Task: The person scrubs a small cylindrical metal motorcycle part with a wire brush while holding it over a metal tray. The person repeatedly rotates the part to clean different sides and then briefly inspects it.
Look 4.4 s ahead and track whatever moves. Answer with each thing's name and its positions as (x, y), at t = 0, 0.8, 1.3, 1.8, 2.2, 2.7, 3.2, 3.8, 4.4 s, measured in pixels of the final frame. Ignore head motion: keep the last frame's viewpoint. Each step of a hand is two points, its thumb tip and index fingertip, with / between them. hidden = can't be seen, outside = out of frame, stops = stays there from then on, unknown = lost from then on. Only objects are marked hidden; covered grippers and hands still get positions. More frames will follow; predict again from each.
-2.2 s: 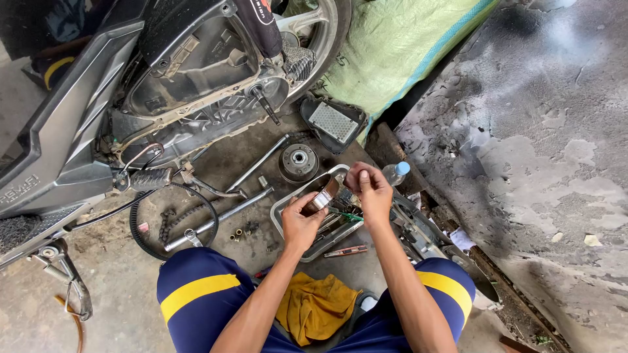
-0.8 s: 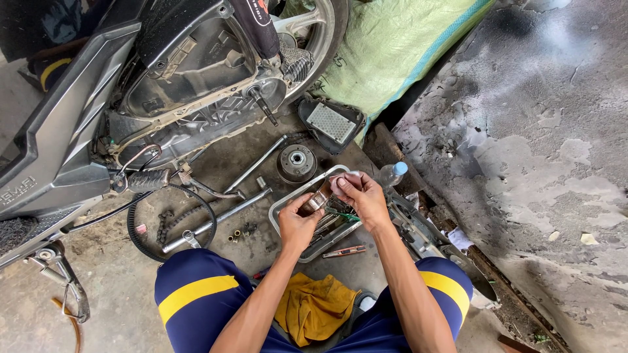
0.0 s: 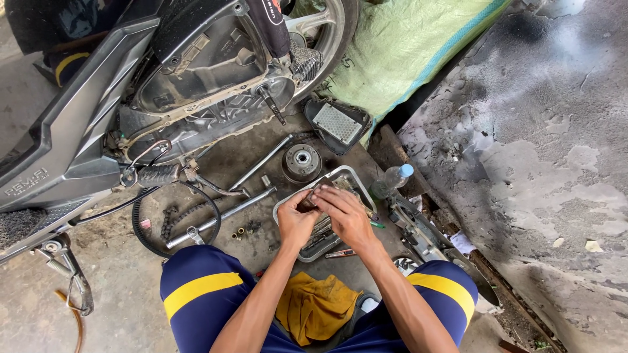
small piece of sandpaper: (314, 196) (330, 187) (330, 187) (330, 188) (329, 188) (328, 189) hidden hidden hidden
right hand: (331, 204)/(311, 200) (345, 196)/(327, 188) (335, 209)/(311, 204) (344, 198)/(323, 191) (330, 208)/(310, 206) (344, 198)/(325, 192) (336, 202)/(315, 199) (336, 202)/(317, 198) (343, 197)/(322, 195)

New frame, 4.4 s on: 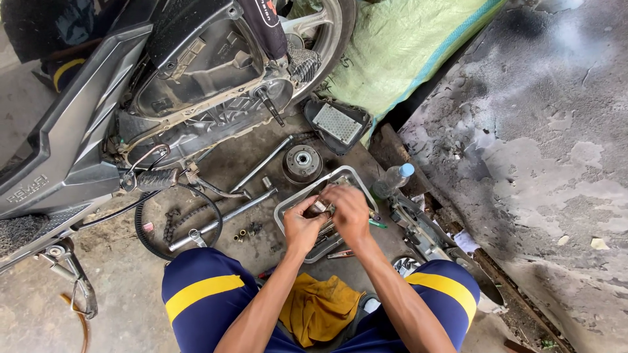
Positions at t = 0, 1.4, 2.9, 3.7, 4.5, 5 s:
right hand: (343, 199)/(321, 196) (331, 211)/(312, 211) (339, 202)/(322, 201) (332, 210)/(313, 209) (330, 206)/(316, 204) (343, 198)/(327, 194)

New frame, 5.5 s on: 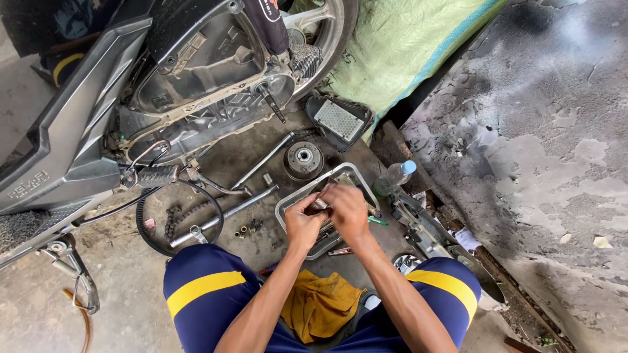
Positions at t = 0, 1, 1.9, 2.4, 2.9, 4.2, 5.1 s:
right hand: (333, 197)/(320, 197) (343, 198)/(324, 196) (355, 194)/(339, 183) (338, 196)/(320, 185) (342, 195)/(329, 183) (339, 200)/(321, 201) (346, 194)/(329, 192)

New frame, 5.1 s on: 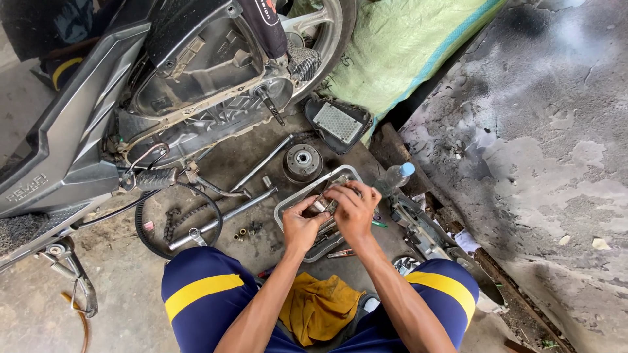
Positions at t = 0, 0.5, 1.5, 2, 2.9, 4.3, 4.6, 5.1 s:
small piece of sandpaper: (329, 191) hidden hidden (329, 192) hidden (333, 187) (328, 186) (317, 201)
right hand: (345, 196)/(327, 195) (331, 205)/(318, 207) (327, 206)/(318, 207) (342, 198)/(326, 197) (330, 208)/(316, 207) (340, 197)/(335, 178) (347, 198)/(328, 187) (333, 206)/(316, 207)

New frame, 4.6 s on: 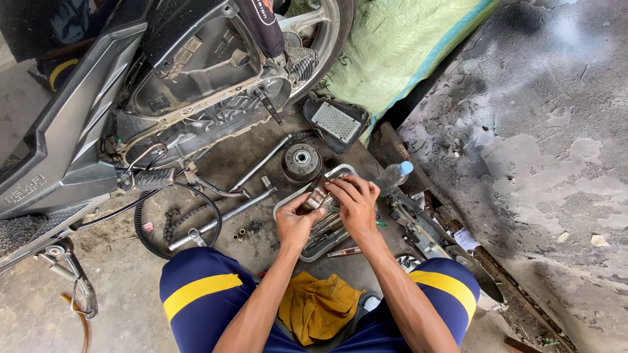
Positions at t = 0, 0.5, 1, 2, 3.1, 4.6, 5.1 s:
small piece of sandpaper: (328, 184) (317, 199) hidden hidden hidden (329, 194) (329, 194)
left hand: (326, 212)/(316, 195) (324, 214)/(316, 193) (321, 217)/(312, 196) (337, 215)/(327, 207) (321, 217)/(313, 211) (327, 215)/(321, 206) (325, 218)/(322, 207)
right hand: (346, 197)/(328, 185) (333, 204)/(316, 206) (336, 204)/(317, 209) (347, 186)/(340, 179) (349, 226)/(348, 228) (346, 200)/(329, 193) (336, 205)/(317, 204)

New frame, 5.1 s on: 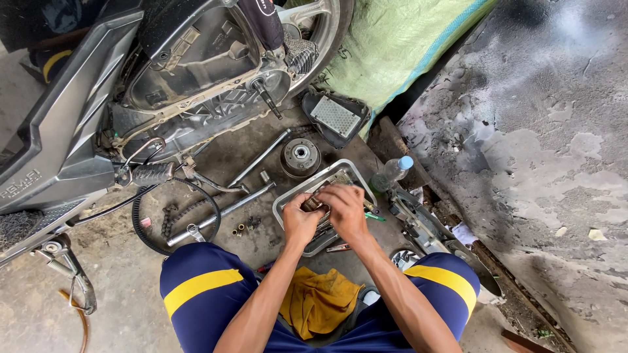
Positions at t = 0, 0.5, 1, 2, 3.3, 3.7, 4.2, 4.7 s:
right hand: (335, 200)/(317, 198) (334, 204)/(315, 202) (343, 195)/(328, 190) (333, 207)/(314, 205) (345, 194)/(328, 191) (330, 209)/(312, 207) (342, 202)/(322, 197) (347, 195)/(330, 190)

